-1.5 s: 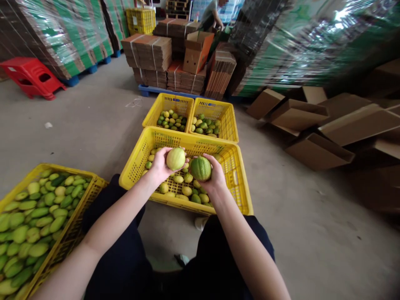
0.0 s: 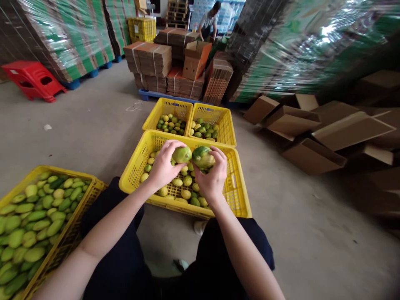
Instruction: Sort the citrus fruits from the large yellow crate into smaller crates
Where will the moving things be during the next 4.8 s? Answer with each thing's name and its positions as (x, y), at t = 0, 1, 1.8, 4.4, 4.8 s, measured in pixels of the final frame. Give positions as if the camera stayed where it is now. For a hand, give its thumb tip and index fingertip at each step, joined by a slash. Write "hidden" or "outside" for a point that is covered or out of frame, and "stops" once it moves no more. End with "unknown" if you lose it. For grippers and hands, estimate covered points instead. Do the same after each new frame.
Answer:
left hand: (185, 162)/(186, 149) (169, 139)/(178, 138) (172, 147)/(179, 143) unknown
right hand: (197, 161)/(207, 151) (211, 149)/(204, 146) (215, 151)/(211, 149) (200, 178)/(201, 179) (190, 169)/(186, 163)

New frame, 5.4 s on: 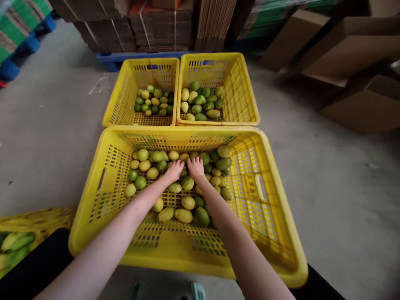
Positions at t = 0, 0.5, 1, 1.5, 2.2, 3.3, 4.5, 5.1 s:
small yellow lemon: hidden (146, 167) outside hidden hidden (91, 289) (75, 273) (121, 231)
large bumpy green citrus: hidden (185, 168) hidden hidden hidden outside outside (189, 261)
left hand: (187, 174)/(188, 168) (149, 159)/(155, 170) unknown
right hand: (189, 165)/(184, 162) (178, 172)/(185, 163) unknown

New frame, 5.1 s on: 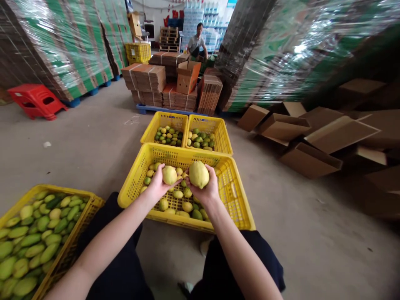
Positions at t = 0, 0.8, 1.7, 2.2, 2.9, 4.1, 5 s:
small yellow lemon: (169, 175) (170, 176) (172, 183) (172, 181) (175, 180) (169, 179) (176, 174)
large bumpy green citrus: (199, 174) (196, 178) (194, 183) (191, 182) (196, 182) (187, 189) (192, 182)
left hand: (165, 163)/(170, 164) (168, 166)/(172, 165) (168, 176)/(172, 173) (173, 170)/(178, 170) (178, 170)/(179, 169) (169, 161)/(172, 170) (172, 166)/(180, 170)
right hand: (204, 162)/(197, 164) (198, 167)/(194, 169) (193, 172)/(192, 172) (193, 173)/(190, 172) (191, 172)/(191, 173) (179, 191)/(180, 178) (194, 173)/(192, 172)

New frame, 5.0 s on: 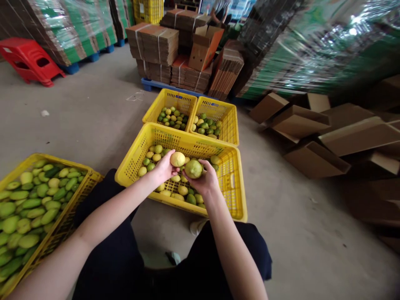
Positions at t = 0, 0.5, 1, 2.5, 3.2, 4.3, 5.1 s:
small yellow lemon: (177, 159) (184, 153) (183, 158) (173, 149) (169, 151) (175, 156) (171, 159)
large bumpy green citrus: (194, 169) (199, 160) (200, 163) (200, 167) (201, 167) (199, 171) (198, 174)
left hand: (175, 150)/(182, 156) (188, 161)/(185, 145) (189, 166)/(185, 151) (168, 143)/(176, 141) (165, 142)/(175, 144) (173, 144)/(183, 148) (169, 152)/(179, 153)
right hand: (197, 160)/(195, 159) (188, 163)/(204, 148) (192, 164)/(204, 154) (207, 157)/(201, 156) (206, 157)/(202, 155) (203, 159)/(200, 160) (198, 161)/(198, 163)

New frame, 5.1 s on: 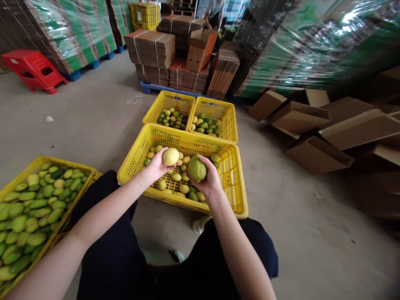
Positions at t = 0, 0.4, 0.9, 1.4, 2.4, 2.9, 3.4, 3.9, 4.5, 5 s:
small yellow lemon: (171, 157) (167, 161) (173, 158) (174, 162) (171, 156) (176, 158) (175, 154) (173, 157) (176, 162) (172, 161)
large bumpy green citrus: (197, 169) (195, 169) (195, 166) (192, 168) (188, 159) (192, 160) (192, 159) (189, 165) (194, 168) (195, 170)
left hand: (169, 150)/(178, 150) (166, 152)/(176, 152) (170, 152)/(179, 155) (174, 154)/(180, 158) (174, 162)/(171, 149) (176, 163)/(181, 154) (179, 164)/(176, 146) (176, 156)/(176, 152) (179, 160)/(178, 158) (177, 153)/(179, 156)
right hand: (196, 157)/(196, 158) (197, 157)/(193, 159) (196, 156)/(190, 158) (194, 157)/(191, 158) (183, 165)/(187, 151) (187, 166)/(194, 154) (183, 165)/(194, 154) (193, 156)/(189, 157) (197, 155)/(193, 158) (198, 157)/(191, 160)

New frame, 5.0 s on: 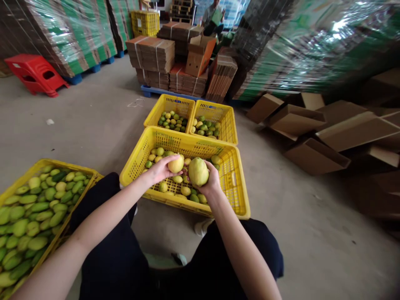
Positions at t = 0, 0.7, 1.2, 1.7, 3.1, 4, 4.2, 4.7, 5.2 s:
small yellow lemon: (176, 163) (170, 161) (170, 165) (169, 164) (178, 156) (180, 158) (178, 153) (169, 160) (161, 157)
large bumpy green citrus: (198, 172) (195, 169) (195, 172) (192, 171) (194, 161) (194, 164) (193, 163) (197, 170) (196, 172)
left hand: (180, 155)/(182, 158) (171, 152)/(174, 156) (174, 155)/(175, 157) (170, 156)/(177, 156) (181, 163)/(180, 151) (176, 163)/(183, 154) (181, 161)/(177, 146) (170, 150)/(176, 151) (159, 148)/(162, 148)
right hand: (201, 158)/(194, 162) (198, 156)/(190, 157) (194, 160)/(191, 161) (194, 162)/(189, 159) (189, 164)/(196, 152) (183, 166)/(193, 157) (184, 165)/(195, 159) (199, 158)/(197, 158) (200, 161)/(197, 161)

